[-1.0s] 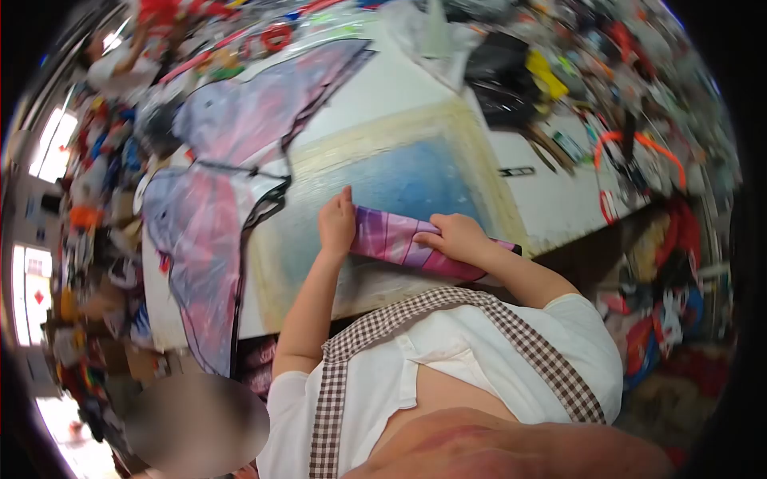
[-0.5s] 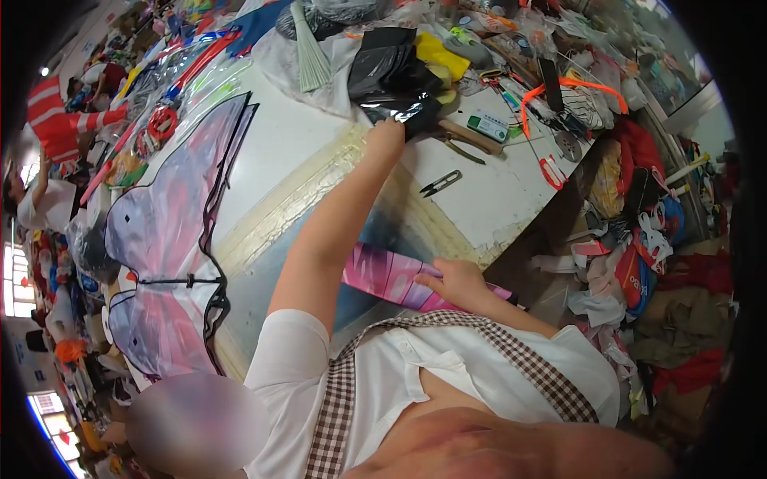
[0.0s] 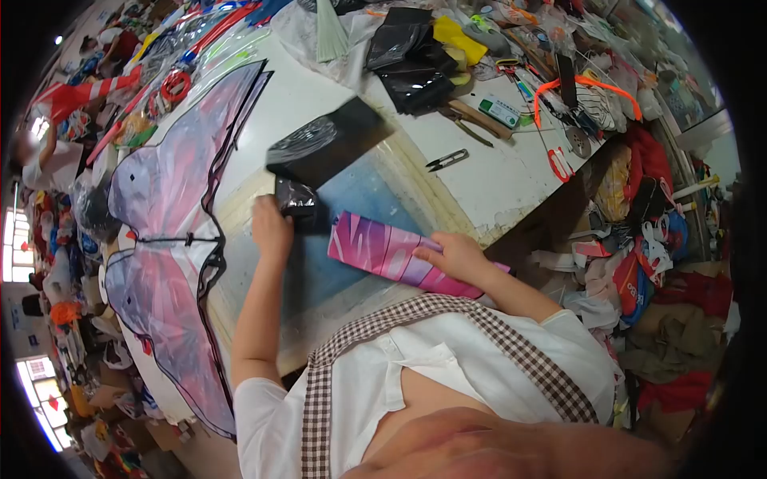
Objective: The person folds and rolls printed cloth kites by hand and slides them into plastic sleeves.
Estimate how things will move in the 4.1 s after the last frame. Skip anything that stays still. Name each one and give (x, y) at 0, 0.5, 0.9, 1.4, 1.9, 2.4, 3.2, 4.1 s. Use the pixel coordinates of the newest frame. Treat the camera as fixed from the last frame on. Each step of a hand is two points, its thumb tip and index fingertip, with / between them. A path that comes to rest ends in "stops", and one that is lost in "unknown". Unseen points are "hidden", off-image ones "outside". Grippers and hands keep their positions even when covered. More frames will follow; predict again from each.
rolled pink and purple kite: (405, 256) (347, 286) (383, 281) (386, 276) (386, 261) (331, 252) (223, 264) hidden
black and clear plastic sleeve: (314, 150) (278, 161) (283, 198) (292, 215) (298, 206) (281, 218) (205, 266) hidden
left hand: (286, 209)/(276, 202) (276, 231)/(285, 232) (279, 235)/(284, 229) (317, 258)/(315, 248) (338, 251)/(339, 252) (296, 229)/(301, 217) (259, 286)/(265, 271) (221, 381)/(215, 378)
right hand: (417, 255)/(438, 253) (367, 279)/(371, 287) (382, 270)/(387, 290) (402, 269)/(410, 273) (406, 261)/(417, 266) (387, 280)/(392, 267) (336, 297)/(330, 291) (308, 330)/(309, 332)

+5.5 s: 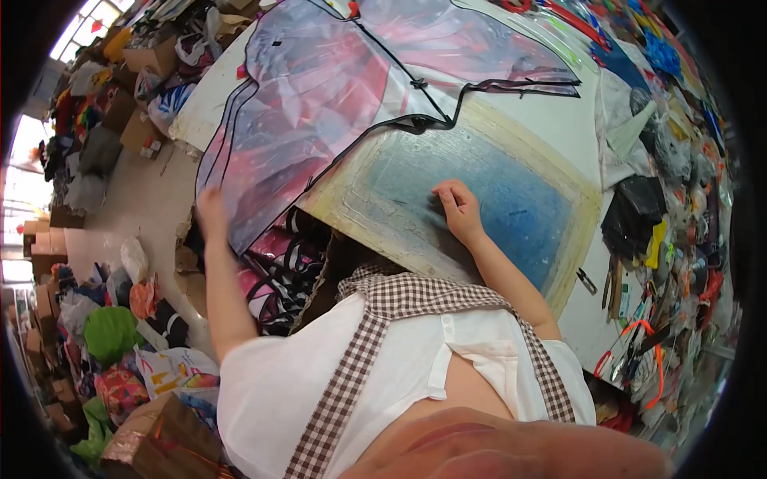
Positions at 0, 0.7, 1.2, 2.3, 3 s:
pink and purple butterfly kite: (393, 62) (393, 64) (397, 91) (335, 100) (550, 50)
left hand: (215, 189)/(217, 191) (269, 210)/(266, 201) (243, 219)/(249, 201) (337, 68)/(338, 55) outside
right hand: (440, 188)/(436, 192) (440, 187)/(436, 194) (514, 117)/(479, 109) (356, 102)/(357, 92) unknown

